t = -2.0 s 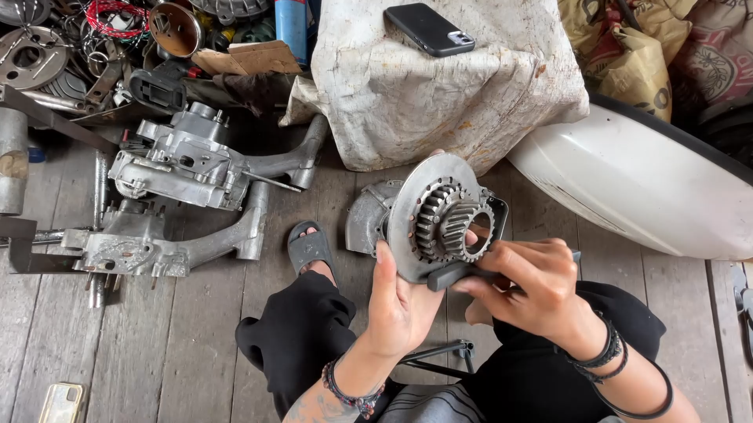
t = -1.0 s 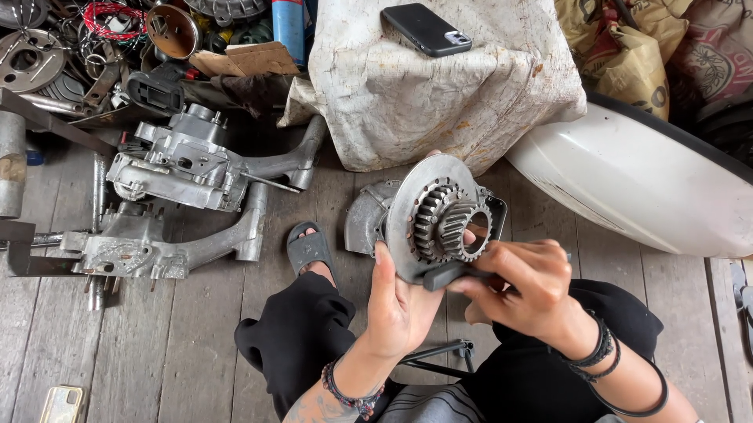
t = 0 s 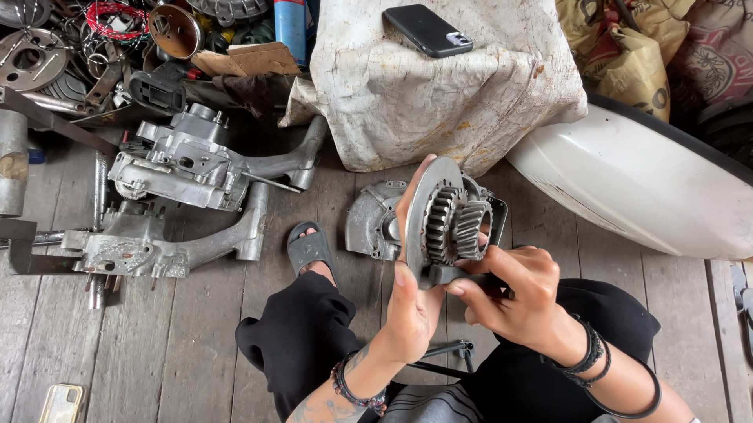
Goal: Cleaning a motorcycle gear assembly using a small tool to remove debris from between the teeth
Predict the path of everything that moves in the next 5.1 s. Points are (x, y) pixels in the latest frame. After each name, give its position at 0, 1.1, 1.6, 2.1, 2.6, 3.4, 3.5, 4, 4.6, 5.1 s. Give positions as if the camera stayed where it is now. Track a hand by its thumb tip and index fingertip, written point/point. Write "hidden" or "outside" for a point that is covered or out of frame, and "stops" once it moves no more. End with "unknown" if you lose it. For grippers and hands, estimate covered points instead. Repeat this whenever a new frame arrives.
metal gear assembly with round plate: (444, 224) (433, 223) (472, 243) (501, 261) (495, 261) (498, 268) (496, 269) (508, 270) (444, 253) (467, 255)
small black cleaning brush: (492, 280) (520, 251) (572, 219) (578, 207) (573, 223) (595, 222) (596, 224) (604, 216) (537, 201) (540, 227)
left hand: (398, 268)/(426, 168) (367, 244)/(432, 213) (418, 244)/(498, 200) (466, 255)/(519, 216) (474, 260)/(508, 286) (458, 285)/(500, 306) (456, 288)/(500, 301) (482, 297)/(536, 278) (379, 233)/(423, 225) (422, 235)/(471, 246)
right hand: (453, 285)/(471, 266) (472, 266)/(504, 253) (531, 220)/(554, 215) (525, 241)/(548, 200) (492, 277)/(530, 234) (505, 282)/(533, 249) (507, 281)/(531, 251) (527, 244)/(561, 220) (545, 249)/(532, 232) (505, 225)/(509, 233)

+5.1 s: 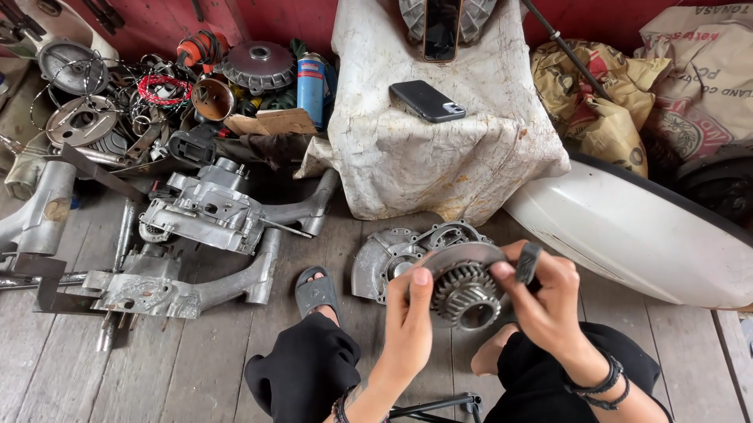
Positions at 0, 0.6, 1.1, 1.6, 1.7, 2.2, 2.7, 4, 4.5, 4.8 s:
metal gear assembly with round plate: (464, 288) (479, 318) (460, 296) (458, 289) (454, 284) (452, 295) (454, 301) stops
small black cleaning brush: (527, 264) (522, 284) (526, 280) (514, 262) (518, 247) (512, 256) (512, 260) (503, 273) (514, 267) (514, 267)
left hand: (424, 267)/(467, 280) (479, 285)/(464, 302) (413, 248)/(458, 266) (431, 257)/(482, 280) (423, 252)/(474, 281) (439, 275)/(470, 250) (447, 280)/(476, 258) (445, 275)/(455, 319) (445, 277)/(483, 277) (437, 278)/(480, 260)
right hand: (496, 262)/(501, 271) (489, 287)/(486, 280) (499, 282)/(504, 282) (486, 261)/(489, 241) (486, 274)/(505, 238) (483, 270)/(489, 249) (481, 285)/(494, 242) (462, 299)/(484, 260) (474, 289)/(498, 243) (476, 294)/(503, 243)

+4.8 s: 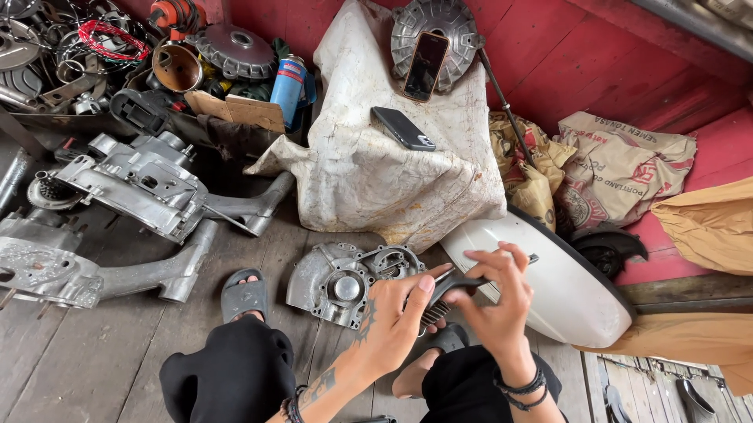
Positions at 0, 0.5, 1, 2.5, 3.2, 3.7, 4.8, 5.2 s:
metal gear assembly with round plate: (433, 302) (435, 305) (411, 282) (413, 289) (412, 288) (403, 282) stops
small black cleaning brush: (480, 280) (496, 277) (506, 267) (489, 267) (499, 274) (498, 275) (503, 275) (508, 274)
left hand: (426, 275)/(454, 269) (432, 277)/(404, 324) (375, 242)/(403, 288) (375, 256)/(426, 264) (377, 260)/(424, 262) (366, 254)/(412, 256) (363, 253)/(407, 265) (362, 249)/(410, 267)
right hand: (445, 300)/(471, 259) (468, 285)/(493, 255) (497, 260)/(494, 259) (477, 256)/(476, 256) (441, 288)/(462, 276) (440, 285)/(464, 277) (444, 284)/(468, 278) (449, 281)/(472, 275)

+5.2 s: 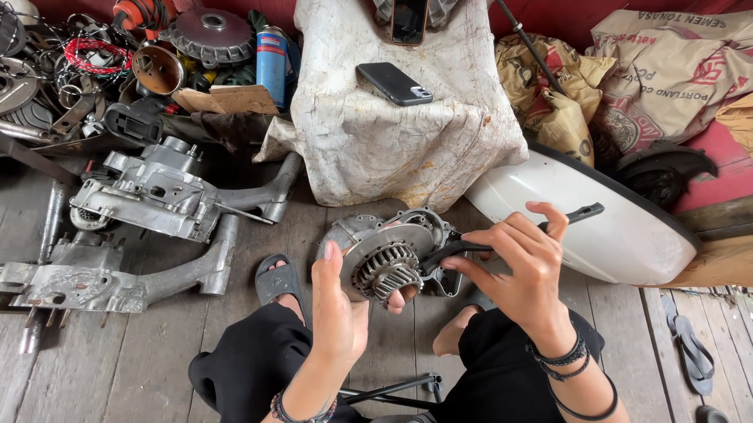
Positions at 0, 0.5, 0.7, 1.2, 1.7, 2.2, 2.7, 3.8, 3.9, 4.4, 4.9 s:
metal gear assembly with round plate: (387, 267) (376, 251) (383, 252) (377, 250) (380, 244) (374, 239) (375, 242) (409, 276) (422, 281) (441, 293) (450, 291)
small black cleaning brush: (508, 239) (477, 252) (475, 250) (499, 230) (463, 257) (492, 239) (473, 246) (498, 252) (497, 272) (522, 272) (534, 274)
left hand: (333, 239)/(397, 246) (317, 237)/(375, 228) (326, 243)/(378, 219) (317, 239)/(375, 226) (318, 245)/(389, 251) (319, 256)/(365, 241) (318, 256)/(366, 238) (359, 265)/(397, 263) (373, 266)/(408, 270) (396, 268)/(405, 257) (414, 272)/(413, 252)
right hand: (442, 256)/(468, 245) (427, 284)/(451, 264) (407, 283)/(436, 267) (439, 246)/(462, 234) (417, 281)/(442, 265) (438, 252)/(464, 248) (410, 276)/(434, 264) (453, 270)/(454, 236) (454, 254)/(452, 252) (478, 251)/(471, 265) (487, 250)/(479, 266)

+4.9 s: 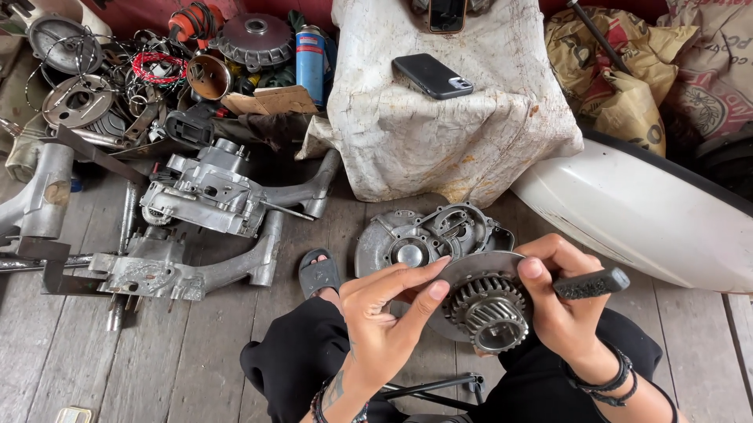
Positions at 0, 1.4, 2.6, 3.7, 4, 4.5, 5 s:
metal gear assembly with round plate: (485, 301) (459, 317) (490, 284) (481, 280) (484, 281) (478, 262) (441, 287)
small black cleaning brush: (582, 286) (554, 310) (570, 241) (558, 243) (564, 241) (567, 233) (538, 251)
left hand: (445, 281)/(444, 260) (405, 259)/(392, 301) (457, 308)/(435, 299) (443, 289)/(432, 291) (437, 281)/(432, 298) (507, 331)/(473, 252) (482, 306)/(459, 267)
right hand: (527, 258)/(519, 273) (515, 329)/(503, 307) (528, 241)/(517, 258) (519, 241)/(508, 254) (523, 240)/(509, 250) (525, 239)/(513, 253) (543, 270)/(533, 238)

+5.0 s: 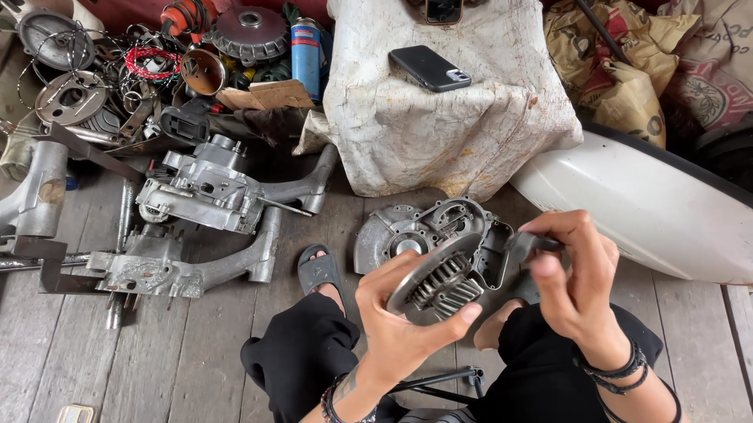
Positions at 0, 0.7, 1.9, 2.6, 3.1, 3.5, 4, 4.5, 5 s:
metal gear assembly with round plate: (438, 282) (459, 286) (450, 289) (439, 289) (422, 266) (444, 283) (421, 268) (426, 277) (446, 281)
small black cleaning brush: (537, 244) (521, 243) (528, 237) (500, 260) (500, 296) (509, 266) (534, 241) (544, 224) (538, 226)
left hand: (480, 301)/(457, 262) (491, 297)/(468, 251) (485, 303)/(467, 259) (477, 313)/(469, 257) (450, 285)/(436, 269) (478, 304)/(463, 278) (447, 289)/(432, 278) (459, 295)/(448, 276) (479, 300)/(471, 265)
right hand: (542, 263)/(531, 232) (476, 281)/(506, 258) (483, 270)/(508, 246) (483, 268)/(504, 268) (468, 265)/(496, 275) (481, 264)/(507, 265) (515, 253)/(512, 235) (489, 253)/(510, 220) (491, 278)/(507, 232)

